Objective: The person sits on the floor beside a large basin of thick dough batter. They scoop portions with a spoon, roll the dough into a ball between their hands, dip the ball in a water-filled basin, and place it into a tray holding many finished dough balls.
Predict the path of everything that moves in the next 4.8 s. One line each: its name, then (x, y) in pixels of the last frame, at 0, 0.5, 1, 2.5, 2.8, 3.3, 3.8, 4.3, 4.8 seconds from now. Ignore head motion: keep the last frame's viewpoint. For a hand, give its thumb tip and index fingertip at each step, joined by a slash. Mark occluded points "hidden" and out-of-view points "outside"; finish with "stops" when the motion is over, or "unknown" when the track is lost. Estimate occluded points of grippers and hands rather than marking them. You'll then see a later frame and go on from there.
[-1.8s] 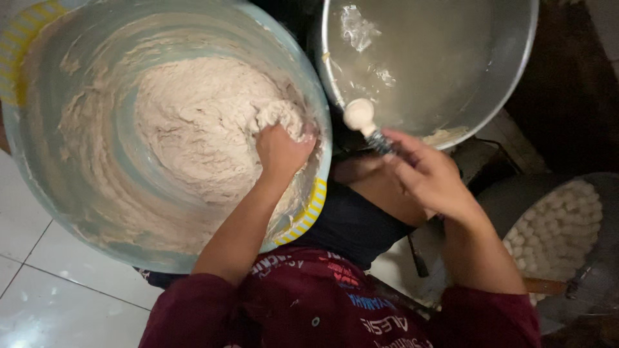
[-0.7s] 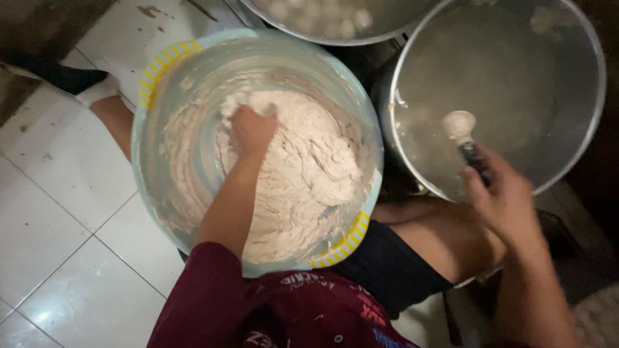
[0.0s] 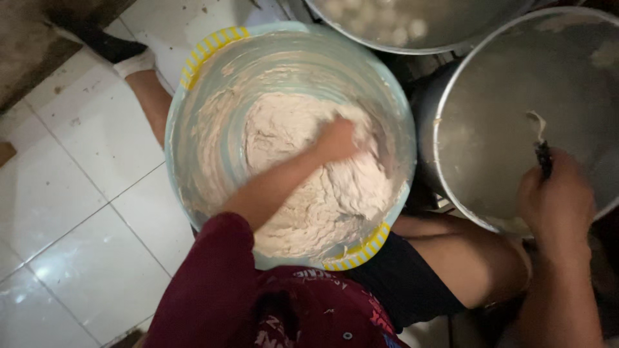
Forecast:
small scoop spoon with black handle: (542, 146) (516, 153) (468, 184) (426, 200) (510, 148) (509, 147) (508, 145) (432, 193) (458, 191)
mass of thick pale dough: (314, 169) (312, 169) (309, 146) (305, 148) (318, 162) (319, 154) (314, 146) (322, 151) (312, 146)
left hand: (377, 142)/(359, 128) (285, 191)/(273, 188) (391, 190)/(384, 182) (390, 175)/(385, 172) (301, 95)/(291, 102) (298, 183)/(280, 185) (360, 190)/(337, 166) (410, 183)/(393, 174) (389, 177)/(370, 170)
right hand: (541, 171)/(549, 160) (523, 174)/(531, 157) (474, 212)/(476, 190) (438, 224)/(431, 197) (490, 168)/(501, 145) unknown

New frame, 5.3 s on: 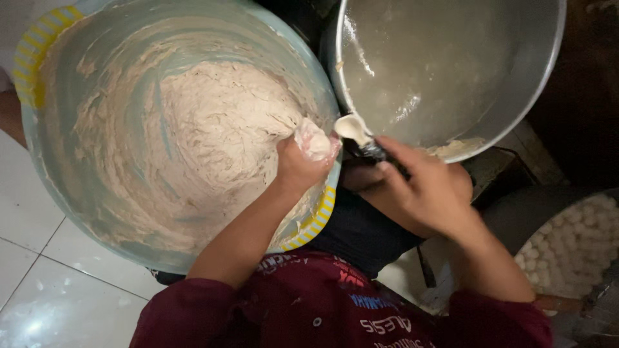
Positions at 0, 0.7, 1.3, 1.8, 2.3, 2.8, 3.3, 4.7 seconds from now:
small scoop spoon with black handle: (366, 143) (421, 104) (350, 165) (405, 83) (396, 132) (386, 139) (375, 148) (364, 155)
left hand: (335, 138)/(321, 138) (321, 134)/(312, 138) (338, 146)/(325, 139) (308, 136)/(292, 131) (346, 134)/(328, 139) (330, 137)/(315, 135) (348, 146)/(333, 140) (328, 133)/(317, 124)
right hand: (387, 168)/(384, 138) (428, 131)/(434, 100) (370, 183)/(354, 161) (412, 116)/(416, 86) (413, 154)/(406, 134) (406, 169)/(398, 145) (393, 172)/(391, 139) (385, 177)/(374, 152)

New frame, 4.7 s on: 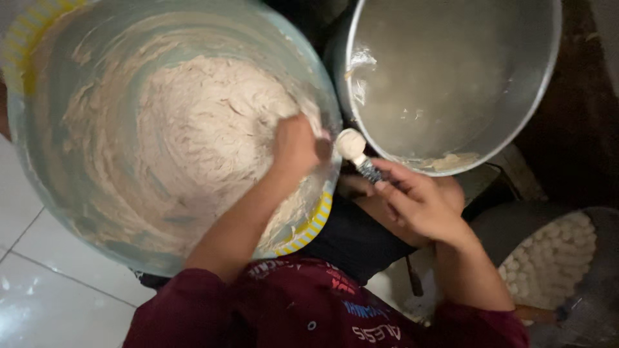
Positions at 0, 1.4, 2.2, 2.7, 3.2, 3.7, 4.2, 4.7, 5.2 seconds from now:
small scoop spoon with black handle: (362, 161) (389, 150) (353, 172) (426, 130) (349, 175) (413, 99) (441, 84) (358, 160) (402, 133)
left hand: (325, 137)/(314, 128) (318, 146)/(305, 139) (338, 157)/(328, 151) (324, 144)/(315, 148) (342, 163)/(332, 156) (272, 187)/(256, 198) (330, 140)/(315, 143) (343, 150)/(333, 143) (321, 135)/(311, 134)
right hand: (381, 185)/(371, 160) (403, 180)/(398, 151) (371, 193)/(359, 169) (430, 153)/(436, 127) (366, 199)/(355, 172) (415, 133)/(415, 106) (440, 116)/(451, 94) (375, 186)/(371, 156) (412, 160)/(414, 131)

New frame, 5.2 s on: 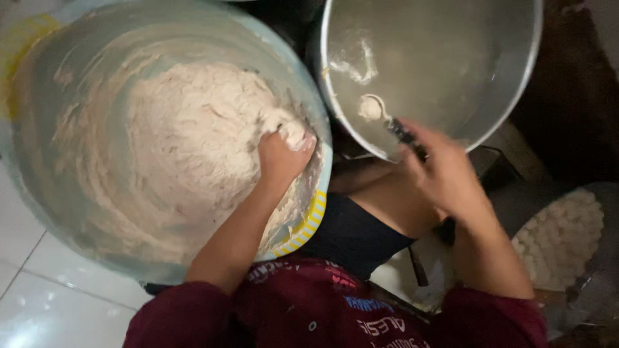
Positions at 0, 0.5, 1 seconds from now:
small scoop spoon with black handle: (391, 123) (346, 156) (396, 117)
left hand: (311, 133)/(302, 132) (337, 149)/(326, 139) (314, 137)/(304, 138)
right hand: (403, 149)/(402, 120) (362, 181)/(355, 151) (409, 143)/(409, 113)

